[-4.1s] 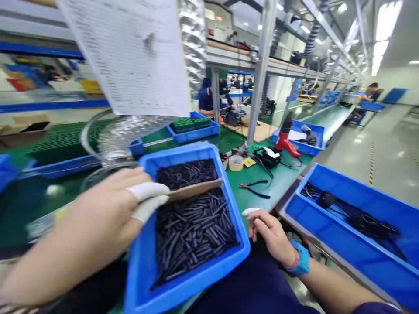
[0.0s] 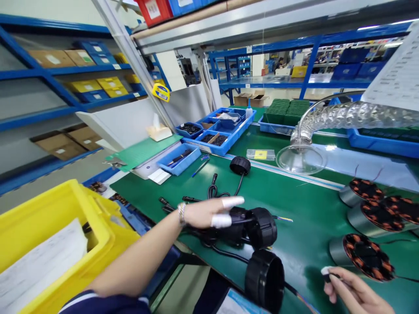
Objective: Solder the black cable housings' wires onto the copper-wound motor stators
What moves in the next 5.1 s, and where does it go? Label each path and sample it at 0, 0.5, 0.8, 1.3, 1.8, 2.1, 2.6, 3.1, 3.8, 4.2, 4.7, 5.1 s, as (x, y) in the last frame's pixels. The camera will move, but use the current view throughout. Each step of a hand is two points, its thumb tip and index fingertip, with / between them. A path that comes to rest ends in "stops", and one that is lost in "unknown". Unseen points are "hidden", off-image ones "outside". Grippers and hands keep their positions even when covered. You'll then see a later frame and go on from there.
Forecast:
black housing with cable: (240, 166) (240, 166) (240, 166) (264, 179) (283, 207) (281, 201) (293, 214) (297, 217) stops
black housing with cable: (261, 228) (269, 209) (274, 239) stops
short black heat-shrink sleeves: hidden hidden hidden (362, 303) (338, 268) (349, 257) (368, 273) (335, 224) (333, 219) (324, 218) (324, 215) (324, 214)
left hand: (228, 215)/(240, 196) (199, 211)/(207, 204) (239, 187)/(235, 184) (271, 185)/(267, 173) (289, 211)/(300, 211) (299, 218)/(295, 224) (302, 215)/(299, 215) (303, 219)/(300, 220) stops

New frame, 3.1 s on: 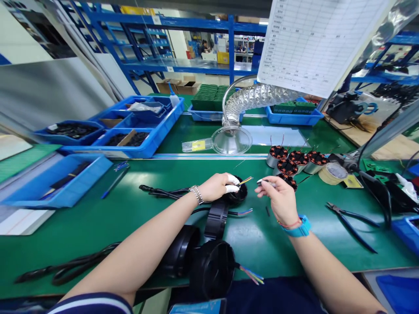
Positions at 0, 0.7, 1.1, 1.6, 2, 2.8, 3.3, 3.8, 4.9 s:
short black heat-shrink sleeves: (259, 184) (256, 180) (252, 182) (252, 180) (250, 179) (247, 177) stops
right hand: (263, 183)/(262, 182) (259, 179)/(259, 178) (253, 181)/(253, 182) (255, 178)/(254, 177) (256, 177)/(254, 175) (245, 182)/(242, 173) (234, 225)/(235, 224) (247, 214)/(241, 212) (253, 175)/(253, 179)

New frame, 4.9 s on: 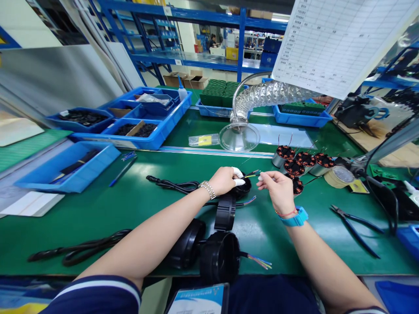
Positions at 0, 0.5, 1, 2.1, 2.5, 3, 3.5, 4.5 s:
black housing with cable: (241, 187) (236, 180) (229, 158) stops
black housing with cable: (225, 213) (225, 213) (225, 213) (233, 212) (240, 212) (242, 210) (235, 210) (233, 210)
left hand: (244, 183)/(242, 182) (222, 177)/(228, 168) (169, 175)/(173, 163) (244, 203)/(249, 199) (245, 198)/(244, 197) (246, 203)/(248, 203) (244, 202)/(241, 197) (245, 201)/(243, 199)
right hand: (261, 173)/(261, 177) (243, 182)/(244, 184) (236, 177)/(233, 171) (253, 204)/(255, 208) (261, 199)/(258, 197) outside outside outside

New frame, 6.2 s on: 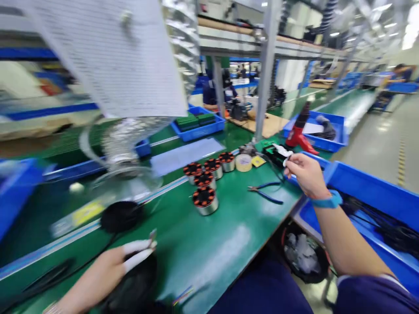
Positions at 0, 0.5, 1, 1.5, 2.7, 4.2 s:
black housing with cable: hidden (127, 287) (126, 287) (130, 282) stops
short black heat-shrink sleeve: hidden (156, 220) (153, 223) (146, 241) (143, 230) hidden
right hand: (283, 165)/(281, 165) (154, 224)/(161, 226) (152, 225)/(158, 226) (144, 241)/(151, 241) (145, 221)/(153, 217) unknown

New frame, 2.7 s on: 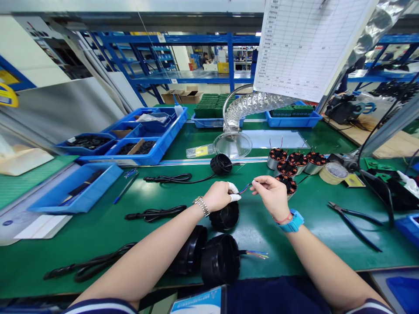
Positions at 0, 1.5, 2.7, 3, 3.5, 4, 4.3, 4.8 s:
black housing with cable: (224, 215) (224, 213) (223, 219) (224, 218) (224, 220) (223, 205) (222, 190) (204, 177)
left hand: (241, 198)/(238, 197) (243, 199)/(237, 199) (241, 203)/(240, 202) (240, 203)/(241, 201) (240, 201)/(240, 201) (222, 190)/(225, 184) (168, 214)/(180, 199) (157, 193)/(159, 179)

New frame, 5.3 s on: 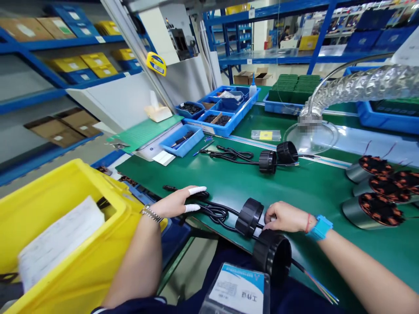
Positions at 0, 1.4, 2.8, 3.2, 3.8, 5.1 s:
black housing with cable: (249, 217) (300, 210) (305, 210) (305, 210) (305, 210) (293, 206)
left hand: (200, 205)/(207, 190) (309, 227)/(305, 216) (314, 228)/(305, 217) (314, 228)/(305, 217) (312, 227)/(306, 216) (309, 213)/(306, 211)
right hand: (267, 226)/(269, 227) outside outside outside unknown

